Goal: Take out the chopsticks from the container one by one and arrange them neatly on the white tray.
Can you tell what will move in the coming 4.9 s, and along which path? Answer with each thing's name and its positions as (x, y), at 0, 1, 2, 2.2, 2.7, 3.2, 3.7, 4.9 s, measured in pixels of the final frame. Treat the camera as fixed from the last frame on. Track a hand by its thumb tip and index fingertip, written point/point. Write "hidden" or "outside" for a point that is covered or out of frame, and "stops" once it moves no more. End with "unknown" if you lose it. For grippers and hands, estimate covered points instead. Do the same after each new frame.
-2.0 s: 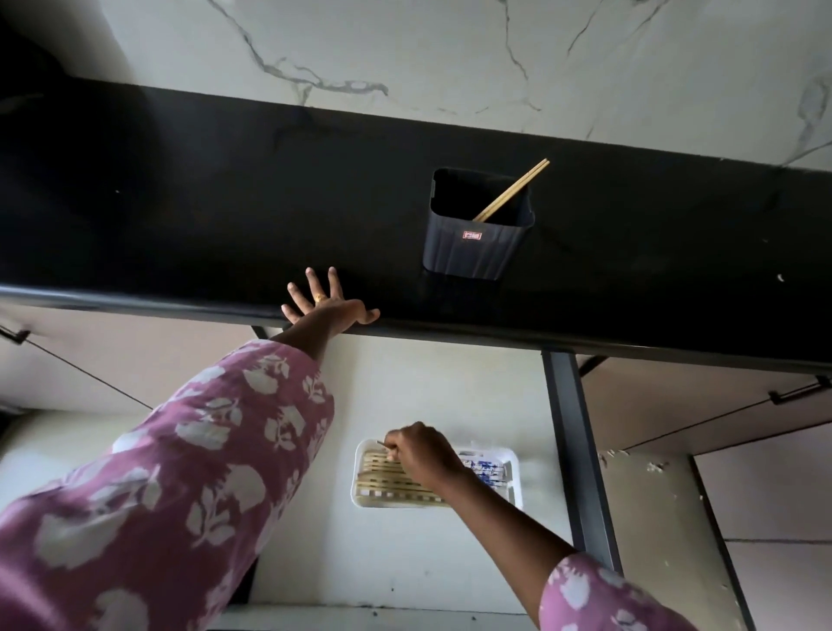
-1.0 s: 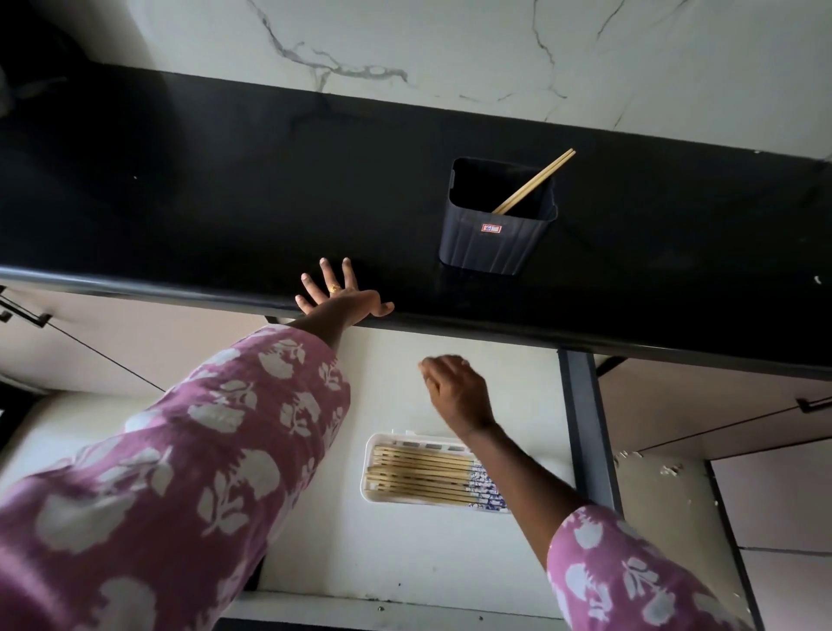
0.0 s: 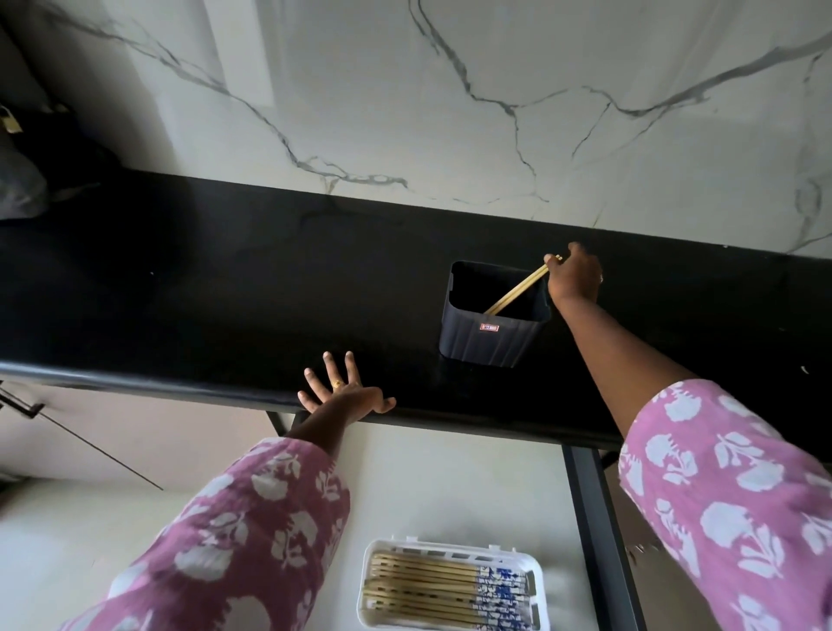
wooden chopstick with blue-patterned end: (512, 293) (508, 281) (475, 404) (453, 516) hidden hidden hidden hidden
wooden chopstick with blue-patterned end: (514, 297) (514, 297) (514, 297) (514, 297) (514, 297) (514, 297) (514, 297) (508, 279)
right hand: (550, 254)/(571, 248) (519, 262)/(520, 262) (484, 372)/(481, 367) (429, 487)/(425, 489) (401, 583)/(400, 583) (417, 564)/(414, 567) (511, 321)/(514, 335) (524, 251)/(529, 255)

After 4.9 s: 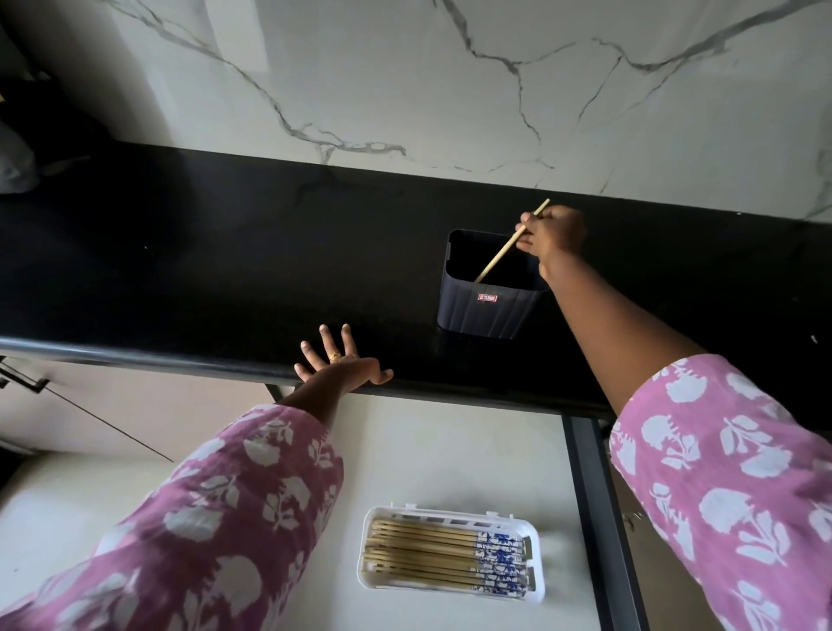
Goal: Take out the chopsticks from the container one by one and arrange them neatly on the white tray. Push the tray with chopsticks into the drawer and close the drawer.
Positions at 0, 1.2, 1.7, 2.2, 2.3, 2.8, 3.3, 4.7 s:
wooden chopstick with blue-patterned end: (507, 247) (461, 472) hidden hidden hidden hidden hidden hidden
white plastic tray: (450, 554) (450, 554) (450, 554) (450, 554) (450, 554) (448, 553) (443, 556) (449, 442)
kitchen drawer with ribbed front: (442, 540) (442, 540) (442, 540) (442, 540) (442, 540) (442, 540) (442, 540) outside
left hand: (391, 366)/(345, 335) (391, 365)/(346, 333) (390, 367)/(346, 331) (389, 366)/(344, 330) (391, 369)/(344, 328) (359, 507)/(346, 489) (344, 563)/(368, 557) outside
right hand: (525, 218)/(529, 221) (414, 429)/(414, 430) (399, 536)/(392, 536) (395, 540)/(396, 529) (417, 535)/(415, 532) (528, 542)/(538, 538) (534, 559)/(529, 550) outside

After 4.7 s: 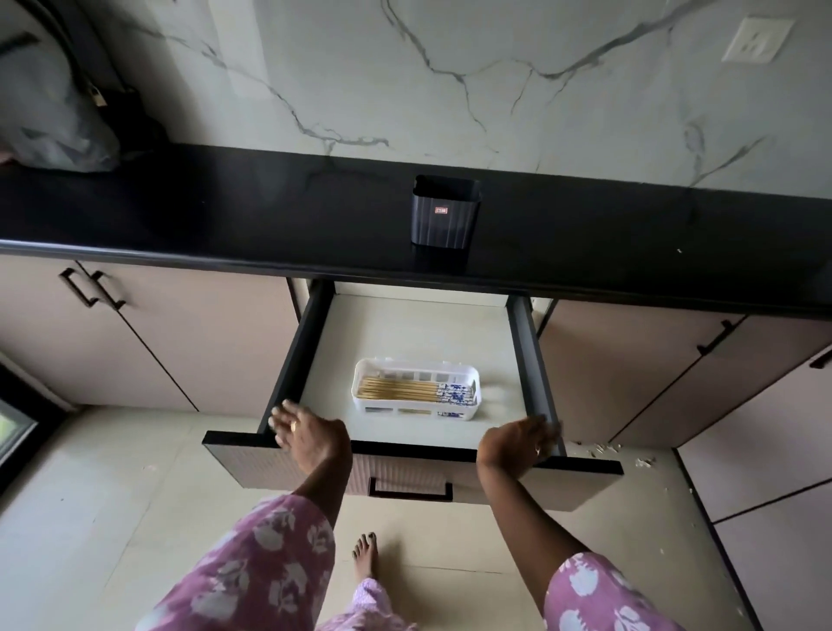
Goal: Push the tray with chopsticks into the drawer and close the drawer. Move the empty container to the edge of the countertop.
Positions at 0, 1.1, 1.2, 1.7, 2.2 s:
kitchen drawer with ribbed front: (413, 414) (418, 334) (419, 326) (423, 306) (422, 298)
left hand: (318, 429)/(281, 406) (345, 339)/(308, 345) (348, 329)/(313, 335) (345, 296)/(329, 299) (385, 216)/(372, 214)
right hand: (510, 435)/(544, 420) (498, 353)/(531, 353) (497, 344)/(528, 343) (496, 303)/(523, 298) (482, 225)/(501, 221)

